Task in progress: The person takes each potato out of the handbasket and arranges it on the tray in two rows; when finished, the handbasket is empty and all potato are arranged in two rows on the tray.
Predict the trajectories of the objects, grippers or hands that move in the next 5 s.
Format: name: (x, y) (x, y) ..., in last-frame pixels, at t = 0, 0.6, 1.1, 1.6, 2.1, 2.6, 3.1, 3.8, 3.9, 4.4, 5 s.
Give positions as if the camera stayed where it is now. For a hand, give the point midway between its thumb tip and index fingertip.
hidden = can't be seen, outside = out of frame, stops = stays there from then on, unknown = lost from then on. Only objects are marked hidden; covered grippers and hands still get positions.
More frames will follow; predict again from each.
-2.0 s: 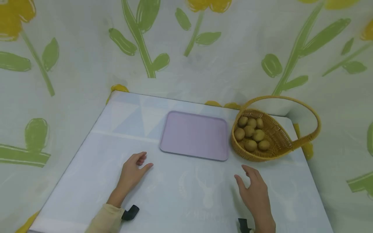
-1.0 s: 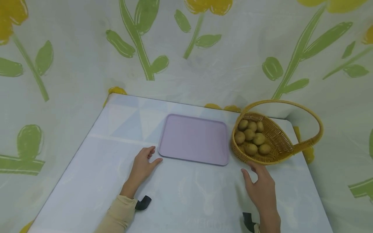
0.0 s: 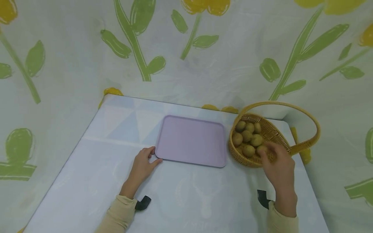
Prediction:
right hand: (264, 148) (268, 135) (270, 128) (267, 123) (264, 122) (258, 126) (253, 130) (249, 133) stops

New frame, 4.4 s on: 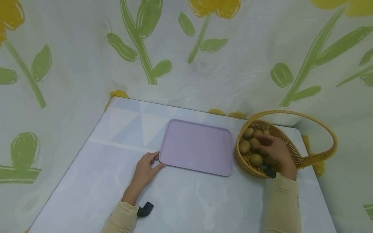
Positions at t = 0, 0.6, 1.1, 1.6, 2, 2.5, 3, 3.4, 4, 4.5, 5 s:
yellow-brown potato: (254, 144) (254, 145) (263, 140) (255, 133) (231, 131) (203, 129) (187, 126) (180, 127) (176, 127) stops
right hand: (256, 142) (255, 141) (265, 138) (260, 134) (236, 132) (207, 128) (187, 125) (181, 124) (176, 124) (176, 123) (179, 122)

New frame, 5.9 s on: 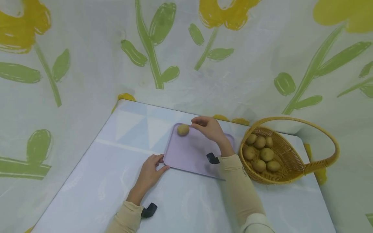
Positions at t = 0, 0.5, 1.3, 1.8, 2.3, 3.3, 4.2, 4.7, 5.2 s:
right hand: (191, 124) (209, 128) (242, 136) (255, 139) (256, 142) (254, 147) (251, 149) (249, 151) (248, 152)

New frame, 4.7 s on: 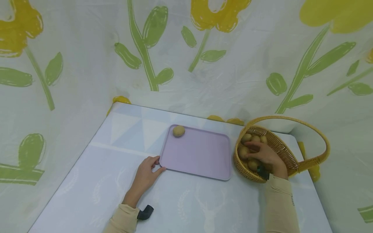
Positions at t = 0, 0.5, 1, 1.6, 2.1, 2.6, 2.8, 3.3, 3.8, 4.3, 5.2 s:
yellow-brown potato: (244, 153) (244, 153) (244, 152) (245, 148) (248, 141) (246, 142) (244, 143) (237, 141) (222, 137) (209, 135) (193, 129)
right hand: (244, 150) (243, 152) (243, 151) (246, 145) (251, 141) (248, 141) (247, 142) (240, 141) (224, 137) (211, 134) (193, 128)

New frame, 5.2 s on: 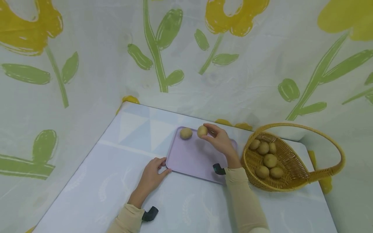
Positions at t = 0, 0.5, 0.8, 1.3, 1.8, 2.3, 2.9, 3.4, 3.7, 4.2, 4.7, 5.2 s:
right hand: (202, 131) (197, 132) (196, 133) (195, 135) (195, 135) (199, 136) (206, 139) (228, 143) (245, 147) (261, 149) (267, 141) (268, 139)

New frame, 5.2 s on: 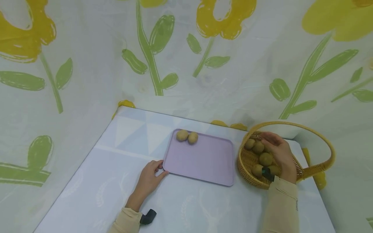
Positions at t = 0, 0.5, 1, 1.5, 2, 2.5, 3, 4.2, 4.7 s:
right hand: (262, 138) (261, 138) (257, 139) (255, 139) (253, 141) (251, 142) (250, 142) (252, 141) (256, 140)

